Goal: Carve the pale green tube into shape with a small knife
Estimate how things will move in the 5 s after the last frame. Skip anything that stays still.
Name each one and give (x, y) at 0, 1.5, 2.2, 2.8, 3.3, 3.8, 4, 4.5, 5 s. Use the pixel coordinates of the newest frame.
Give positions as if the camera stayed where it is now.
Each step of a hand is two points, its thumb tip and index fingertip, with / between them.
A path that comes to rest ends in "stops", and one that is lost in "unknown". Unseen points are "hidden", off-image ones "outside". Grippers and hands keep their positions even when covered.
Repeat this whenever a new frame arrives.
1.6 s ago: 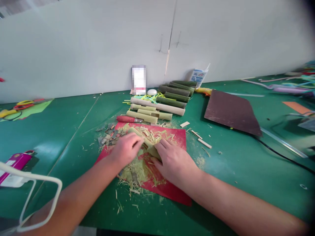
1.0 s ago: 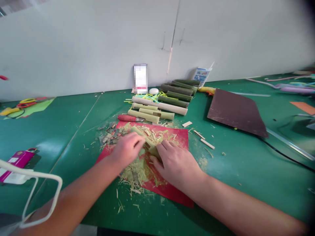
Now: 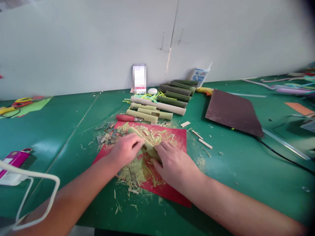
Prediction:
left hand: (140, 138)/(140, 142) (135, 135)/(135, 139) (136, 136)/(135, 140) (137, 137)/(136, 141) (137, 138)/(136, 141) (137, 137)/(137, 141) (137, 138)/(138, 142) (137, 139)/(137, 142) (126, 126)/(126, 127)

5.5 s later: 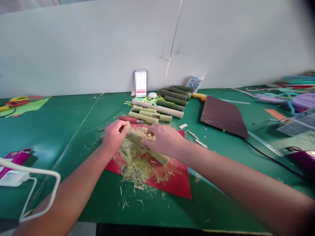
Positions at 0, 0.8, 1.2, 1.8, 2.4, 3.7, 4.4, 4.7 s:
pale green notched bamboo tube: (149, 146) (155, 126) (158, 115) (159, 117) (160, 119) (154, 139) (151, 144) (152, 144)
left hand: (128, 125)/(129, 126) (126, 124)/(126, 123) (127, 124)/(128, 124) (128, 124)/(129, 123) (128, 125)/(130, 123) (135, 131)/(136, 130) (138, 131)/(139, 131) (144, 137)/(144, 140)
right hand: (143, 140)/(151, 138) (145, 112)/(150, 112) (162, 106)/(161, 102) (163, 116)/(162, 106) (162, 120)/(162, 111) (166, 146)/(167, 142) (157, 154)/(158, 152) (157, 153)/(160, 154)

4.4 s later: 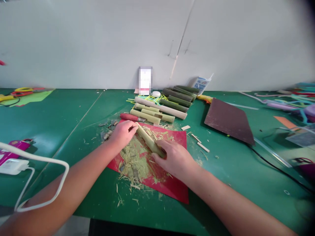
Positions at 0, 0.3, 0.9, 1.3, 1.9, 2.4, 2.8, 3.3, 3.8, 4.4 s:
pale green notched bamboo tube: (151, 143) (152, 143) (151, 143) (152, 143) (152, 143) (152, 142) (152, 142) (151, 141) (163, 142) (166, 144)
small dark blade: hidden hidden hidden hidden hidden hidden hidden hidden (135, 128) (140, 142)
left hand: (139, 128)/(140, 129) (145, 135)/(144, 138) (145, 136)/(144, 139) (146, 135)/(144, 139) (142, 132)/(141, 135) (138, 127)/(138, 130) (139, 127)/(137, 131) (137, 126)/(136, 128) (137, 131)/(140, 128) (142, 140)/(143, 139)
right hand: (156, 153)/(158, 151) (156, 153)/(160, 154) (157, 153)/(161, 156) (158, 153)/(162, 156) (157, 154)/(161, 155) (158, 152)/(160, 152) (158, 153)/(159, 151) (159, 153)/(161, 152) (179, 146)/(177, 142) (155, 149)/(150, 142)

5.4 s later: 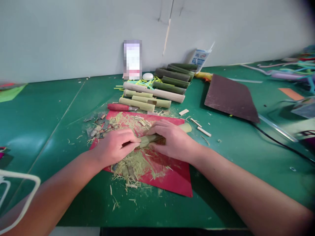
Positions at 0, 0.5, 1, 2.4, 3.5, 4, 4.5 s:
left hand: (139, 142)/(140, 144) (139, 141)/(139, 145) (141, 145)/(140, 148) (138, 135)/(139, 130) (141, 140)/(139, 138) stops

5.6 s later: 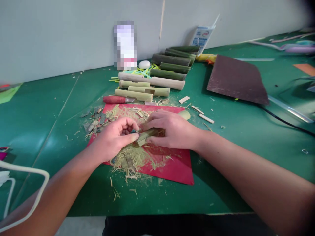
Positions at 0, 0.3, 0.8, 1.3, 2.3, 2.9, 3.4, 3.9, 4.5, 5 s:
small dark blade: (134, 132) (135, 136) (134, 136) (136, 134) (135, 137) (138, 135) (140, 136) (138, 137) (144, 133) (140, 134)
left hand: (139, 135)/(137, 131) (140, 139)/(140, 139) (138, 139)/(141, 133) (139, 137)/(138, 131) (140, 142)/(139, 135) (142, 140)/(140, 135) (144, 141)/(143, 136) (144, 141)/(142, 137) (148, 137)/(149, 133) (144, 138)/(144, 133)
right hand: (150, 138)/(142, 132) (150, 141)/(144, 135) (149, 140)/(143, 133) (149, 141)/(143, 133) (148, 141)/(143, 134) (148, 141)/(144, 134) (149, 141)/(144, 133) (153, 142)/(145, 135) (154, 141)/(138, 108) (157, 137)/(150, 130)

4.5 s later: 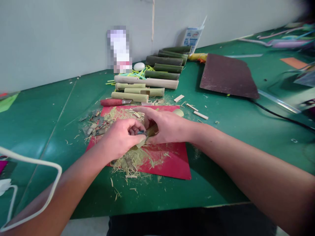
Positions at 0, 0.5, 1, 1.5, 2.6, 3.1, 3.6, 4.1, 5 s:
small dark blade: (141, 133) (137, 134) (134, 134) (132, 136) (134, 137) (131, 135) (132, 138) (131, 138) (129, 137)
left hand: (145, 136)/(145, 132) (141, 138)/(141, 133) (135, 136)/(136, 132) (134, 139)/(138, 136) (134, 136)/(136, 134) (134, 137)/(133, 130) (131, 140)/(133, 138) (131, 139)/(132, 139) (129, 136)/(131, 138)
right hand: (151, 139)/(134, 109) (154, 136)/(146, 130) (153, 136)/(148, 130) (154, 136)/(148, 130) (154, 135)/(147, 129) (152, 133)/(147, 129) (151, 134)/(146, 129) (150, 134)/(146, 129) (148, 134)/(145, 129)

